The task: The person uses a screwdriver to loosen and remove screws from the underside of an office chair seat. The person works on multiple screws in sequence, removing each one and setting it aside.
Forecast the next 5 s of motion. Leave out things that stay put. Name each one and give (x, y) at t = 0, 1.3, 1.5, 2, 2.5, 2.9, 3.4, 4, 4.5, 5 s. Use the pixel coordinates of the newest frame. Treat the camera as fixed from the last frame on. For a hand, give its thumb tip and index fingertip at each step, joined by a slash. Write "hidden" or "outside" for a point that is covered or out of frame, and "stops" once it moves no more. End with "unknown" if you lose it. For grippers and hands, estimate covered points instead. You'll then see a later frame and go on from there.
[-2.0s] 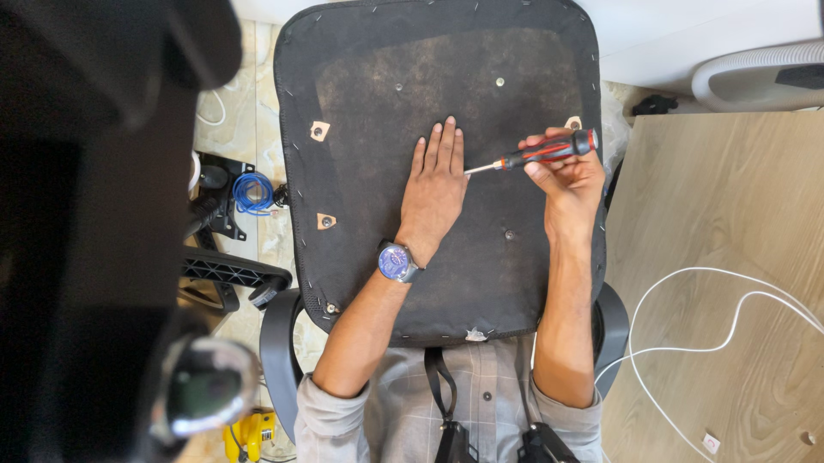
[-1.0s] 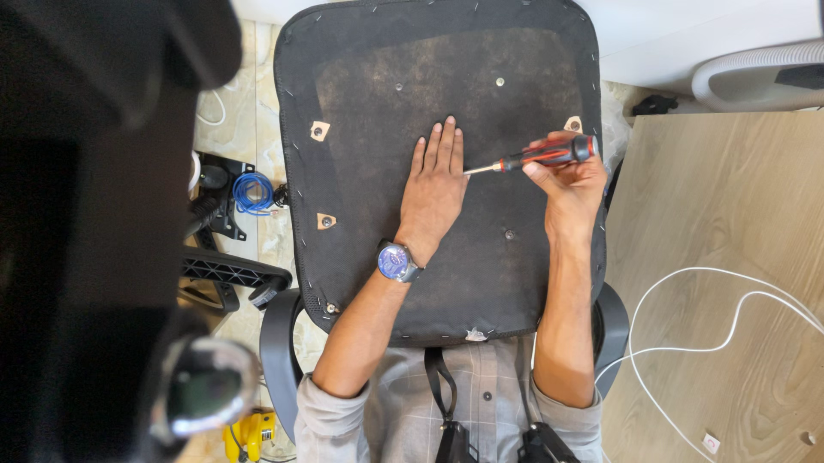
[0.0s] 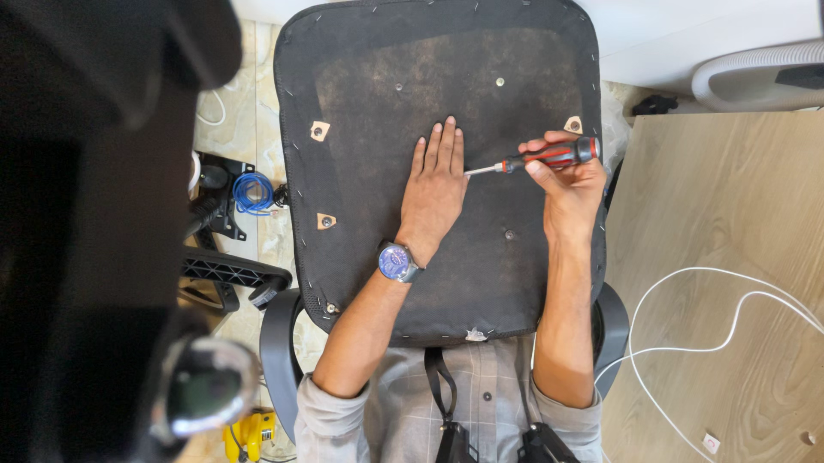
right hand: (525, 162)/(550, 134) (525, 166)/(547, 135) (531, 167)/(551, 133) (528, 163)/(550, 133) (533, 164)/(557, 131) (533, 167)/(556, 135) (531, 164)/(554, 132) (542, 146)/(557, 130) (540, 159)/(565, 131) (532, 171)/(559, 137)

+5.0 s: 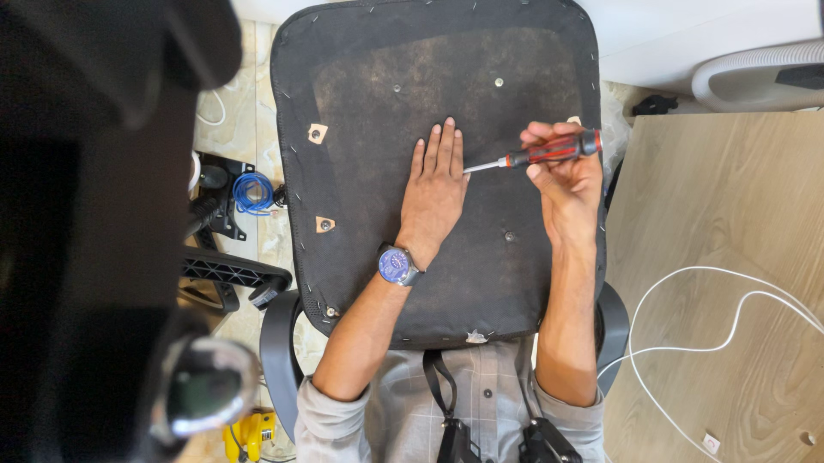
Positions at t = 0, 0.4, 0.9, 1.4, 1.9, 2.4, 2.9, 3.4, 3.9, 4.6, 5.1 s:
red and black screwdriver: (547, 152) (545, 148) (547, 155) (545, 158) (544, 150) (547, 159) (542, 147) (545, 154) (545, 158) (574, 162) (581, 203)
left hand: (467, 173)/(456, 133) (465, 174)/(455, 132) (465, 172)/(455, 130) (465, 173)/(455, 130) (464, 175)/(454, 130) (465, 174)/(454, 130) (463, 174)/(454, 130) (463, 175)/(454, 130) (465, 173)/(454, 130) (487, 190)/(491, 157) (518, 243)/(519, 233)
right hand: (531, 172)/(558, 137) (534, 167)/(558, 134) (528, 162)/(556, 134) (529, 159)/(555, 134) (528, 167)/(550, 135) (523, 160)/(550, 131) (532, 165)/(554, 132) (527, 155)/(552, 125) (526, 165)/(553, 132) (554, 157)/(584, 137) (565, 203)/(581, 182)

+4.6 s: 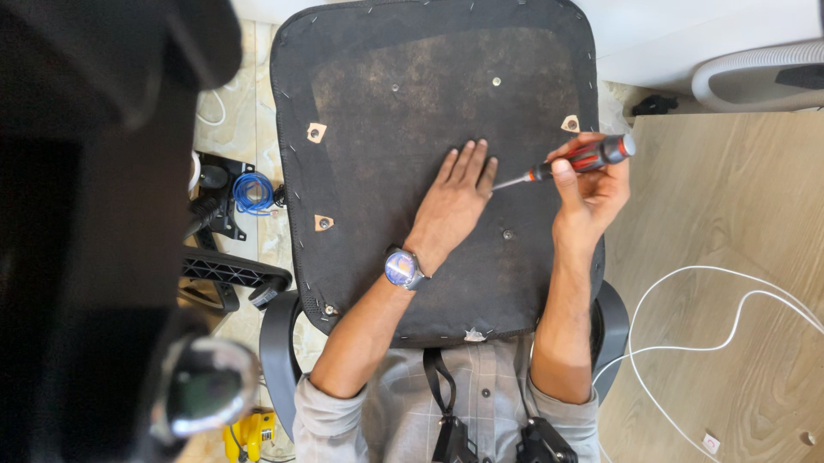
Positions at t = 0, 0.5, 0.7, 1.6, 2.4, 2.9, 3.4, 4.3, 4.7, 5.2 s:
red and black screwdriver: (573, 162) (580, 203) (574, 207) (548, 158) (495, 167) (479, 169) (474, 172) (473, 173) (469, 173) (529, 188)
left hand: (486, 190)/(491, 157) (517, 243)/(518, 233) (514, 239)/(517, 230) (517, 237)/(509, 217) (485, 166)/(480, 132) (492, 176)/(490, 138) (489, 173)/(487, 141) (492, 175)/(490, 145) (498, 174)/(498, 148) (532, 210)/(529, 159)
right hand: (554, 157)/(584, 137) (564, 204)/(580, 182) (558, 209)/(569, 192) (527, 167)/(558, 142) (481, 205)/(498, 170) (490, 203)/(490, 178) (482, 209)/(494, 191) (492, 205)/(493, 196) (487, 203)/(496, 187) (510, 199)/(523, 152)

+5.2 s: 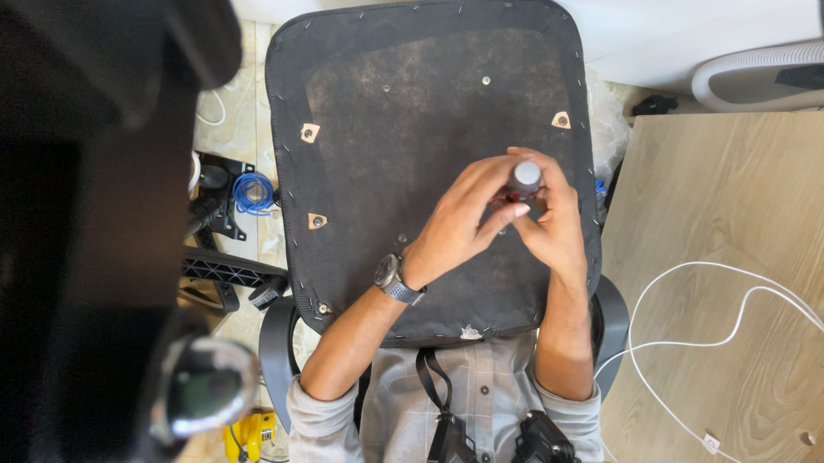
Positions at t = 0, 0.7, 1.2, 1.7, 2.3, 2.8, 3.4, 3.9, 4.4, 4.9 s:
red and black screwdriver: (520, 189) (569, 175) (568, 187) (560, 181) (554, 176) (560, 182) (547, 189) (545, 187) (559, 178) (561, 176)
left hand: (523, 210)/(519, 160) (510, 235)/(503, 221) (506, 236)/(500, 224) (510, 238)/(502, 222) (507, 238)/(502, 223) (504, 237)/(502, 228) (507, 238)/(507, 226) (504, 238)/(504, 227) (505, 238)/(505, 228) (508, 240)/(508, 220)
right hand: (502, 199)/(514, 154) (556, 186)/(565, 151) (533, 187)/(554, 165) (529, 191)/(555, 153) (527, 190)/(556, 154) (524, 195)/(548, 153) (518, 204)/(542, 161) (515, 202)/(532, 157) (524, 193)/(545, 156) (527, 184)/(544, 162)

